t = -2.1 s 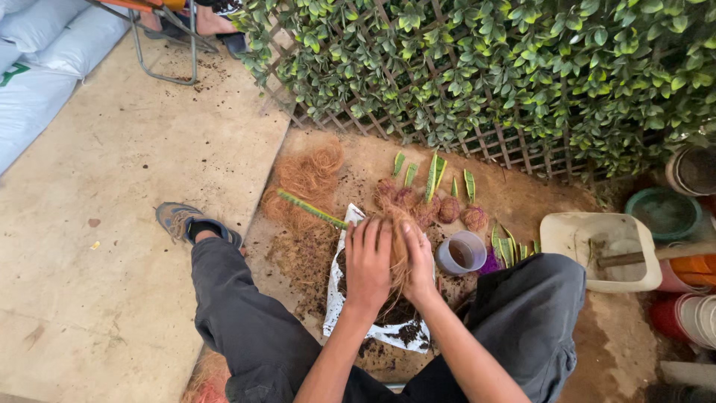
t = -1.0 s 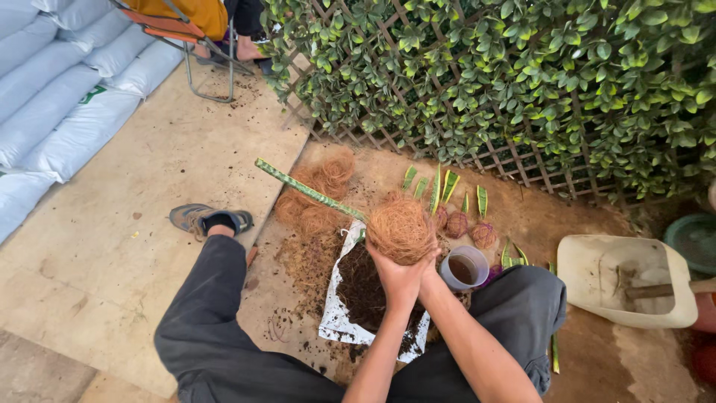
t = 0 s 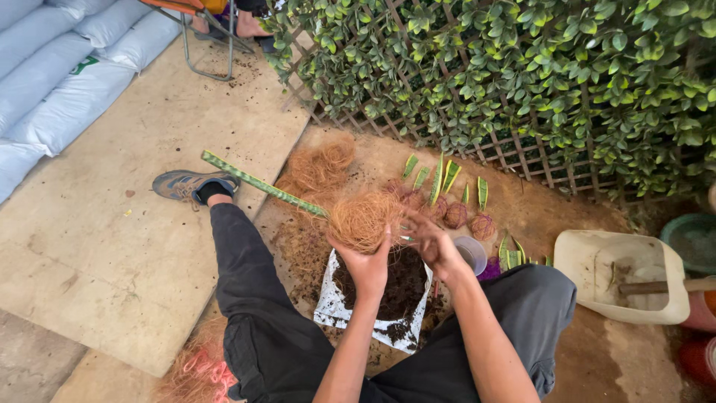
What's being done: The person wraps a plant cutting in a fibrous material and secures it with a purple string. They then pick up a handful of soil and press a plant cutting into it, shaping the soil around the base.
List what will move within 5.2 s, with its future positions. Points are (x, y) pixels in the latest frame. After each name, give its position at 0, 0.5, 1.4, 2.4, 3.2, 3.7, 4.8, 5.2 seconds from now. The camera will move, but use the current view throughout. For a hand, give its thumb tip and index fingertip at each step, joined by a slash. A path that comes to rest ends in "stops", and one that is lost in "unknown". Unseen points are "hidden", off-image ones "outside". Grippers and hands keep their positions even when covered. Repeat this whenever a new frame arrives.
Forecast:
snake plant cutting with coir ball: (362, 221) (392, 224) (418, 235) (418, 225) (420, 242) (423, 230) stops
left hand: (387, 228)/(334, 217) (414, 249)/(368, 207) (423, 271)/(403, 200) (425, 248)/(394, 211) (399, 237)/(406, 229) (437, 262)/(402, 215) (432, 253)/(396, 216) (411, 240)/(399, 224)
right hand: (414, 237)/(399, 206) (396, 260)/(393, 217) (402, 242)/(407, 216) (411, 228)/(417, 209) (410, 242)/(406, 218) (423, 213)/(429, 197) (420, 222)/(421, 192) (420, 244)/(409, 200)

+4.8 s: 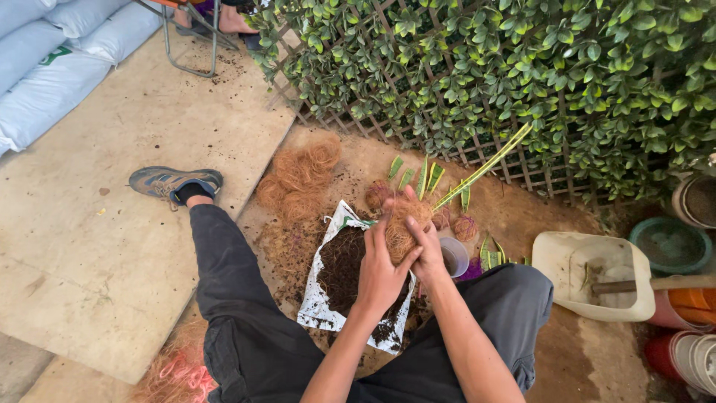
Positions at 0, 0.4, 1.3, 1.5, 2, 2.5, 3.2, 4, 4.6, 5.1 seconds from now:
snake plant cutting with coir ball: (405, 227) (406, 233) (404, 231) (403, 234) (401, 228) (392, 233) (397, 234) (376, 243) (379, 251) (444, 257)
left hand: (420, 251)/(385, 214) (399, 238)/(387, 223) (400, 236)/(393, 218) (388, 233)/(394, 219) (404, 240)/(379, 218) (366, 232)/(377, 223) (357, 227)/(361, 225) (397, 253)/(367, 221) (389, 245)/(382, 236) (452, 248)/(448, 245)
right hand: (408, 220)/(408, 192) (408, 242)/(397, 200) (418, 232)/(401, 191) (408, 237)/(400, 216) (415, 222)/(410, 196) (387, 246)/(398, 209) (383, 241)/(407, 211) (360, 264)/(377, 222) (375, 276)/(384, 224) (488, 265)/(482, 246)

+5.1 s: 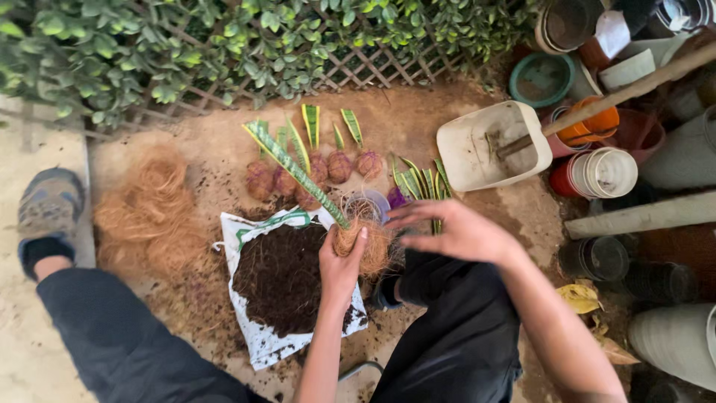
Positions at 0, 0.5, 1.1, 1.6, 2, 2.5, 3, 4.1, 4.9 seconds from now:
snake plant cutting with coir ball: (360, 243) (390, 211) (390, 206) (381, 203) (352, 234) (323, 280) (309, 331) (319, 331) (324, 342)
purple string: hidden hidden hidden (427, 182) (463, 151) (506, 241) (361, 365) (309, 315) (319, 277)
left hand: (363, 232)/(357, 225) (399, 200)/(388, 198) (399, 195)/(387, 193) (390, 189)/(368, 188) (358, 218)/(346, 210) (309, 271)/(306, 251) (208, 374)/(284, 281) (256, 352)/(282, 283) (247, 362)/(302, 295)
right hand: (407, 247)/(392, 224) (424, 198)/(420, 191) (415, 203)/(415, 206) (436, 175)/(435, 174) (483, 127)/(476, 130) (457, 104)/(422, 97) (326, 361)/(313, 347) (340, 321)/(340, 296) (363, 259)/(359, 244)

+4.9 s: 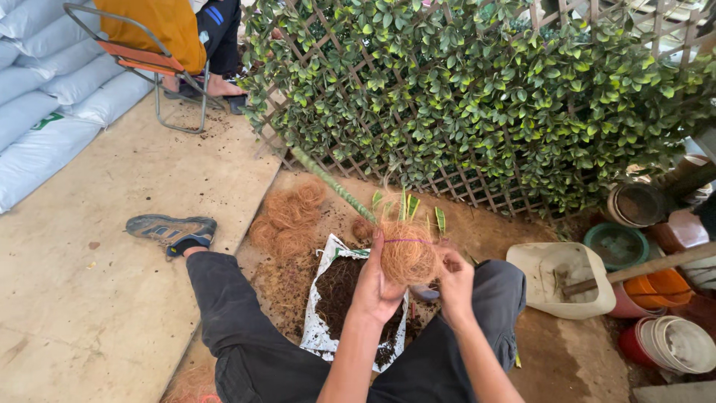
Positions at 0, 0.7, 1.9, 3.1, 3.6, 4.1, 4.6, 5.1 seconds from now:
snake plant cutting with coir ball: (408, 254) (385, 247) (380, 251) (419, 280) (396, 292) (381, 306) (371, 257) (380, 250)
purple string: (409, 241) (392, 242) (378, 248) (420, 281) (399, 289) (383, 306) (371, 254) (382, 251)
left hand: (376, 236)/(405, 232) (372, 231)/(359, 222) (348, 239)/(363, 225) (419, 270)/(403, 249) (406, 303)/(406, 263) (380, 324)/(394, 290) (364, 251)/(353, 233) (390, 245)/(358, 229)
right hand: (432, 256)/(432, 249) (409, 311)/(416, 305) (415, 268)/(414, 261) (424, 241)/(429, 227) (458, 203)/(462, 196) (454, 234)/(454, 232) (422, 250)/(426, 247) (407, 264)/(411, 260)

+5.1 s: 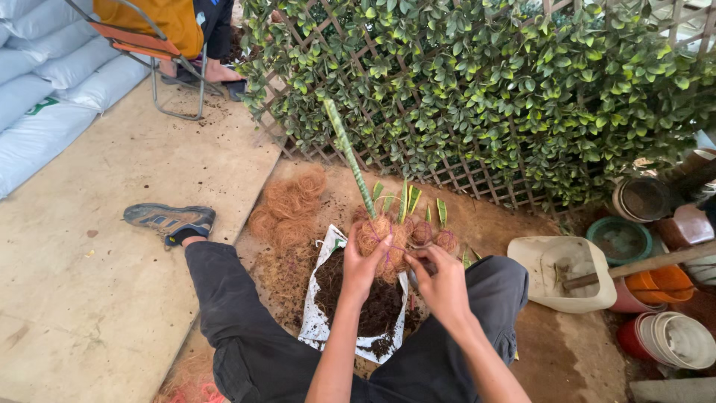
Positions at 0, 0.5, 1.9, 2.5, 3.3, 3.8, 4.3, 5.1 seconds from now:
snake plant cutting with coir ball: (381, 244) (384, 241) (406, 297) (429, 285) (435, 285) (452, 273) (455, 276) (452, 283)
purple string: (384, 245) (387, 241) (409, 294) (433, 283) (439, 283) (455, 271) (459, 274) (457, 283)
left hand: (392, 239)/(360, 221) (386, 238)/(364, 222) (409, 293)/(381, 281) (434, 282)/(417, 274) (440, 281)/(421, 272) (457, 272)/(438, 261) (460, 272)/(438, 262) (459, 280)/(430, 271)
right hand: (410, 260)/(414, 255) (414, 238)/(419, 237) (487, 246)/(482, 247) (483, 302)/(485, 304) (478, 298)/(484, 299) (471, 292)/(475, 296) (467, 297)/(472, 301) (476, 287)/(472, 285)

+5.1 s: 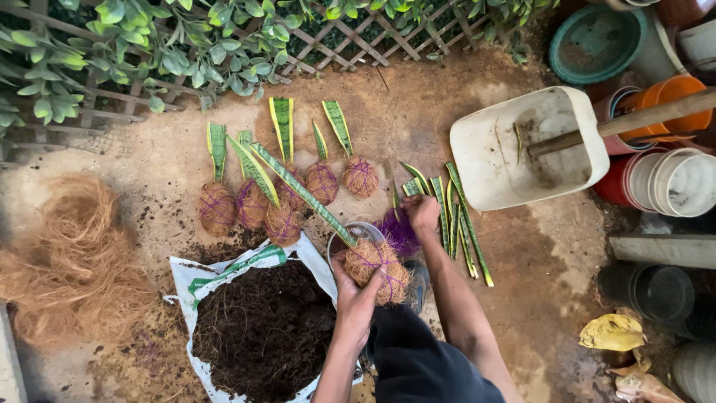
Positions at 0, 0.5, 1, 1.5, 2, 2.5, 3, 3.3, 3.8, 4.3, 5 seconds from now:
snake plant cutting with coir ball: (375, 269) (351, 297) (265, 375) outside outside outside outside outside outside outside outside
purple string: (381, 264) (355, 290) (260, 365) outside outside outside outside outside outside outside outside
purple string: hidden (442, 218) outside outside outside outside outside outside outside outside outside
left hand: (382, 270)/(338, 255) (355, 295)/(318, 269) (249, 388)/(231, 343) outside outside outside outside outside outside outside outside
right hand: (408, 197)/(403, 195) (456, 189)/(452, 187) unknown

